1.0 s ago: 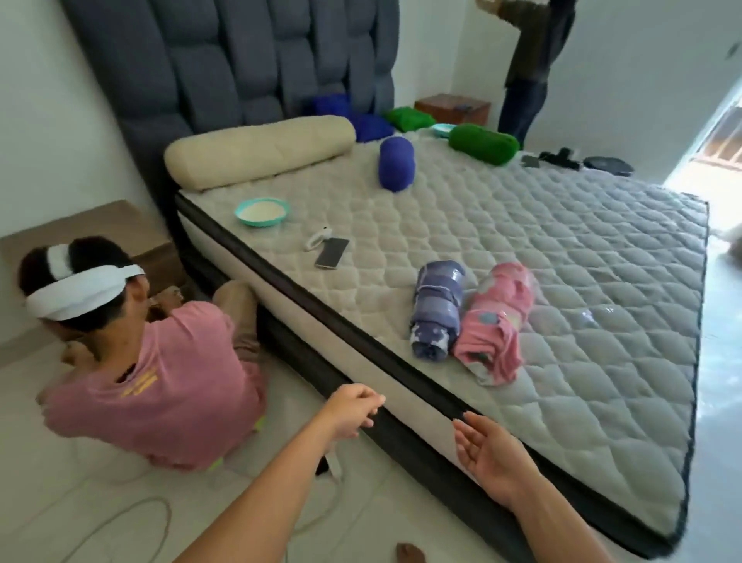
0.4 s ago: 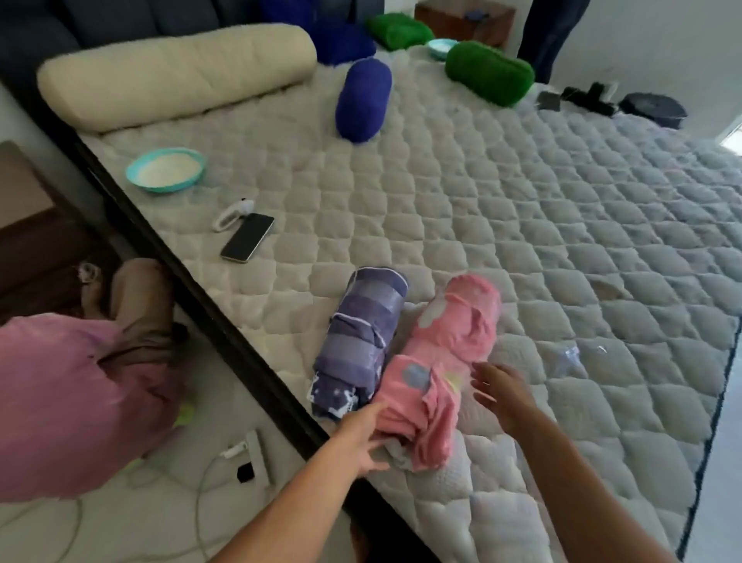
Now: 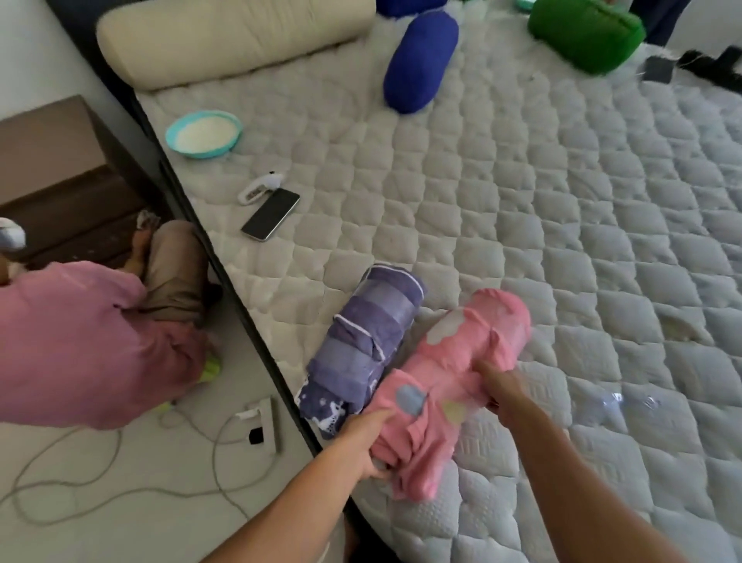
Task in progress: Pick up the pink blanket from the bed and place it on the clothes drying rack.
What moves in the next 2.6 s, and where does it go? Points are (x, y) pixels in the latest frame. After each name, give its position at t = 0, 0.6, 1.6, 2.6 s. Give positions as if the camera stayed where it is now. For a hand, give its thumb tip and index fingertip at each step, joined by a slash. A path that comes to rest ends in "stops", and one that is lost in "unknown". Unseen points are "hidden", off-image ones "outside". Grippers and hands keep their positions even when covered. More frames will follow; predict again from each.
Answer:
rolled pink blanket: (448, 385) (362, 368) outside outside
left hand: (403, 411)/(395, 420) (311, 453)/(301, 432) unknown
right hand: (470, 363)/(480, 373) (365, 363)/(386, 346) outside outside

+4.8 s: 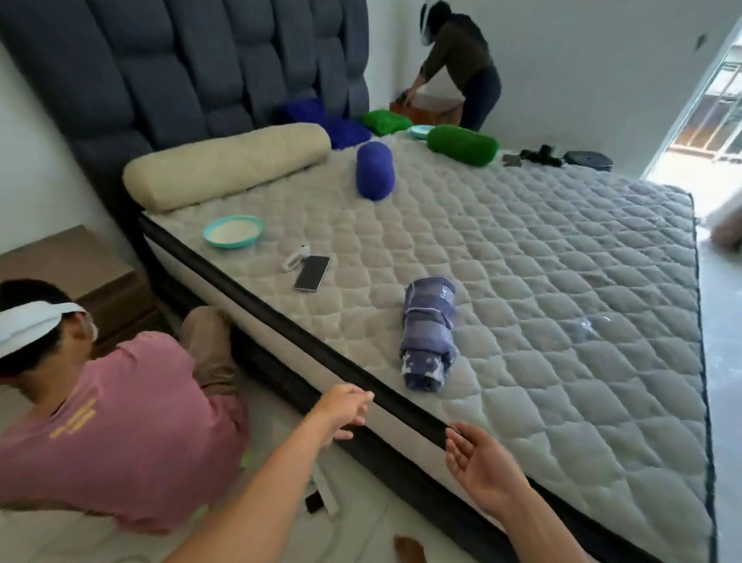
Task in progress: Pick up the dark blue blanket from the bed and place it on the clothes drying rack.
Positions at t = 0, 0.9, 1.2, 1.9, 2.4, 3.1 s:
rolled dark blue checked blanket: (428, 332) (433, 312) (418, 311) outside hidden hidden
left hand: (371, 393)/(371, 401) (419, 343)/(419, 354) (404, 350)/(398, 359) outside unknown
right hand: (457, 428)/(449, 427) (430, 283)/(439, 289) (417, 280)/(420, 279) outside unknown

